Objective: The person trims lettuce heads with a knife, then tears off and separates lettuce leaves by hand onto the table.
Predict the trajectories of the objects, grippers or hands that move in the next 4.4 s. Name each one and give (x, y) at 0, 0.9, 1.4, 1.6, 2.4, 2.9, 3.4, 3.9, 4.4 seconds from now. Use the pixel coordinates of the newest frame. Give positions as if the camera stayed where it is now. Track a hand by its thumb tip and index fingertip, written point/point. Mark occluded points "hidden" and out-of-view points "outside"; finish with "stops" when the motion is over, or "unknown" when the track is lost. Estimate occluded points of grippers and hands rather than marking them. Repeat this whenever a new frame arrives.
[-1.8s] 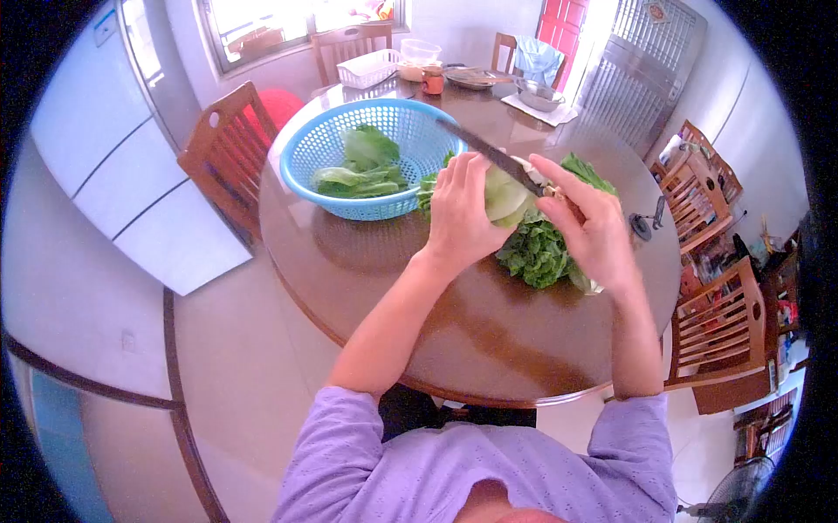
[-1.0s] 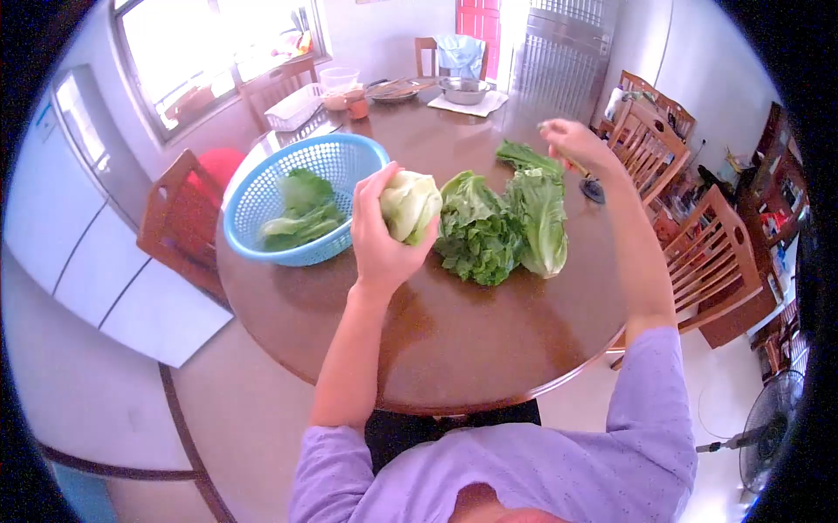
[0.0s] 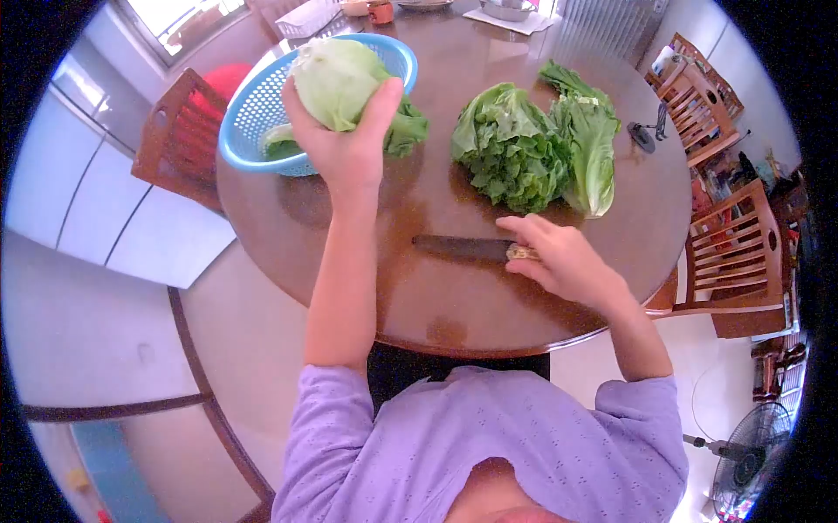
pale green lettuce head: (351, 94) (416, 94) (424, 122) (429, 130) (425, 135) (420, 136) (429, 140) (435, 120) (444, 113)
green lettuce leaf: hidden hidden (517, 57) outside (319, 116) stops
narrow lettuce leaf: hidden hidden hidden hidden hidden hidden (478, 30) (326, 75) (326, 75)
left hand: (398, 80)/(321, 58) (487, 132)/(393, 49) (355, 74)/(415, 63) (346, 80)/(411, 68) (351, 84)/(399, 66) (347, 80)/(410, 58) (375, 80)/(414, 68) (354, 85)/(395, 68) (416, 83)/(417, 56)
right hand: (516, 267)/(504, 223) (450, 90)/(443, 43) (557, 15)/(537, 0) outside (418, 68)/(412, 66) (401, 62)/(397, 60) outside (399, 50)/(398, 18) (455, 102)/(439, 61)

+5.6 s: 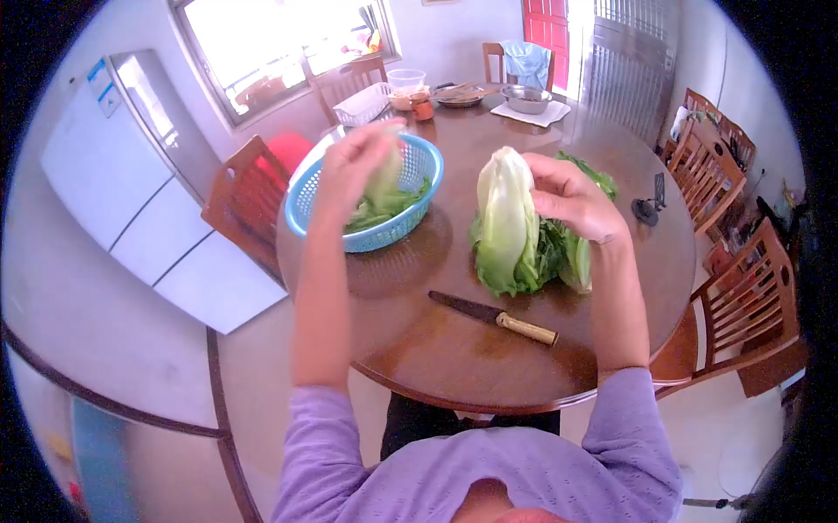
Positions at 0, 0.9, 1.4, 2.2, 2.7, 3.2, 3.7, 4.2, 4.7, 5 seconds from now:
pale green lettuce head: (508, 220) (486, 202) (451, 181) (457, 203) (445, 223) (460, 228) (449, 240) (437, 216) (420, 233) (423, 230)
green lettuce leaf: (382, 173) (376, 205) (376, 205) (376, 205) (376, 205) (376, 205) (376, 205) (376, 205) hidden hidden
broad lettuce leaf with white rib: hidden hidden hidden hidden (485, 170) (499, 188) (513, 208) (526, 177) (353, 211) (353, 211)
left hand: (391, 144)/(396, 129) (488, 224)/(465, 153) (428, 181)/(418, 146) (434, 197)/(426, 166) (438, 217)/(432, 172) (463, 245)/(455, 190) (460, 253)/(457, 201) (451, 222)/(435, 183) (397, 223)/(421, 174) (405, 219)/(411, 175)
right hand: (524, 200)/(496, 171) (506, 191)/(487, 146) (500, 192)/(498, 177) (520, 170)/(517, 165) (529, 168)/(524, 164) (489, 205)/(469, 171) (491, 208)/(478, 183) (517, 164)/(511, 142) (364, 123)/(359, 101) (420, 181)/(402, 158)

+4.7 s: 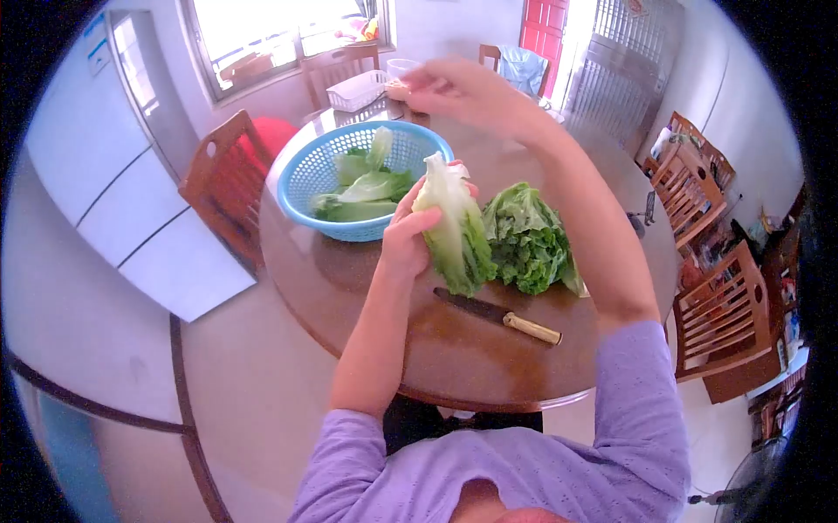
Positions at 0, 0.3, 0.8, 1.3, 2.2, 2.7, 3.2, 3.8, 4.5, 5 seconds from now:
knife with wooden handle: (499, 315) (499, 315) (499, 315) (499, 315) (499, 315) (499, 315) (510, 305) (496, 232) (497, 244) (495, 231)
pale green lettuce head: (454, 225) (457, 223) (467, 197) (488, 233) (452, 220) (435, 214) (431, 214) (480, 216) (491, 230) (493, 232)
left hand: (436, 212)/(457, 164) (444, 209)/(446, 163) (491, 208)/(456, 175) (492, 223)/(475, 167) (422, 171)/(441, 162) (404, 171)/(422, 162) (411, 175)/(419, 159) (501, 232)/(479, 192) (504, 240)/(496, 211) (504, 234)/(494, 213)
right hand: (410, 99)/(402, 76) (469, 171)/(448, 144) (477, 205)/(483, 173) (510, 202)/(493, 185) (361, 97)/(362, 78) (506, 273)/(500, 252) (533, 321)/(541, 308) (521, 270)/(522, 206) (520, 265)/(518, 206) (513, 261)/(519, 211)

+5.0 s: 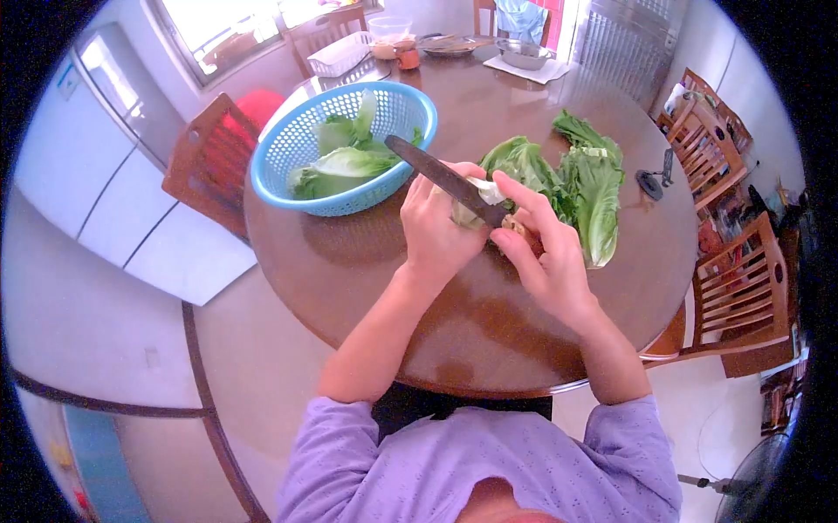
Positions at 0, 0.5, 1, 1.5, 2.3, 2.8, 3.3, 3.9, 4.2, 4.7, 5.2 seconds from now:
knife with wooden handle: (477, 200) (483, 196) (611, 101) (622, 164) (495, 285) (483, 284) stops
pale green lettuce head: (477, 201) (470, 196) (450, 189) (445, 190) (403, 173) (429, 178) (417, 178) (403, 179) (398, 182) (415, 172) (410, 181)
small pale lettuce leaf: hidden hidden hidden hidden hidden hidden hidden hidden hidden (437, 139) (364, 86)
left hand: (491, 202)/(475, 178) (494, 200)/(476, 175) (478, 186)/(464, 165) (479, 188)/(461, 164) (447, 165)/(418, 144) (457, 174)/(431, 146) (449, 173)/(430, 149) (420, 149)/(403, 138) (329, 152)/(385, 136) (369, 141)/(388, 121) (353, 146)/(384, 122)
right hand: (499, 237)/(503, 176) (506, 235)/(497, 171) (619, 145)/(618, 115) (609, 140)/(609, 136) (521, 305)/(510, 268) (499, 253)/(490, 214) (429, 203)/(407, 186) (393, 78)/(378, 54) (395, 178)/(399, 144) (436, 126)/(431, 114) (375, 43)/(385, 22)

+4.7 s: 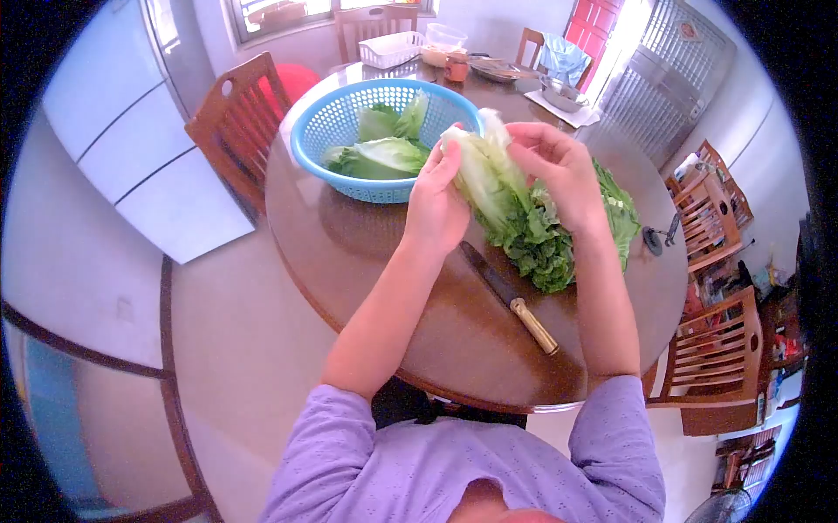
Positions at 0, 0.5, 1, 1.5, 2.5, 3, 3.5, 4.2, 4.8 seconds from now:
pale green lettuce head: (479, 180) (469, 188) (476, 183) (489, 162) (476, 171) (498, 163) (472, 159) (460, 169) (463, 180)
small pale lettuce leaf: (505, 157) (447, 87) (411, 118) (411, 118) (411, 118) hidden hidden hidden hidden
small green lettuce leaf: hidden hidden hidden hidden (495, 47) (419, 124) (419, 124) (419, 124) hidden
small pale lettuce leaf: hidden hidden hidden hidden hidden hidden (523, 167) (433, 136) (433, 136)
left hand: (448, 139)/(464, 126) (426, 139)/(458, 127) (430, 142)/(445, 140) (481, 157)/(466, 128) (453, 148)/(478, 132) (476, 153)/(486, 133) (447, 143)/(473, 134) (450, 153)/(487, 137) (432, 144)/(494, 150)
right hand: (514, 146)/(508, 133) (480, 53)/(488, 37) (486, 155)/(481, 137) (508, 136)/(503, 121) (511, 0)/outside (499, 159)/(502, 126) (536, 161)/(531, 127) (539, 122)/(545, 81) (518, 322)/(526, 276)

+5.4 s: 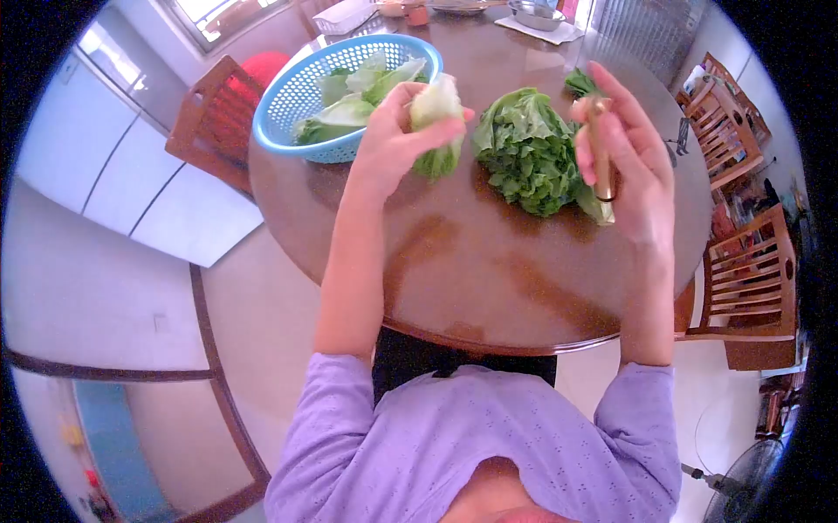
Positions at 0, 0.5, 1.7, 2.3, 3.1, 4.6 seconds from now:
knife with wooden handle: (598, 128) (484, 176) (482, 162) (670, 108) (650, 121) (469, 247)
pale green lettuce head: (437, 120) (454, 148) (463, 176) (461, 173) (438, 158) (439, 53)
left hand: (461, 122)/(449, 91) (479, 169)/(475, 142) (481, 169)/(477, 149) (485, 162)/(479, 151) (462, 148)/(454, 135) (430, 36)/(436, 8)
right hand: (610, 109)/(592, 69) (504, 209)/(508, 136) (500, 202)/(496, 145) (671, 92)/(673, 73) (627, 82)/(631, 79) (454, 52)/(452, 4)

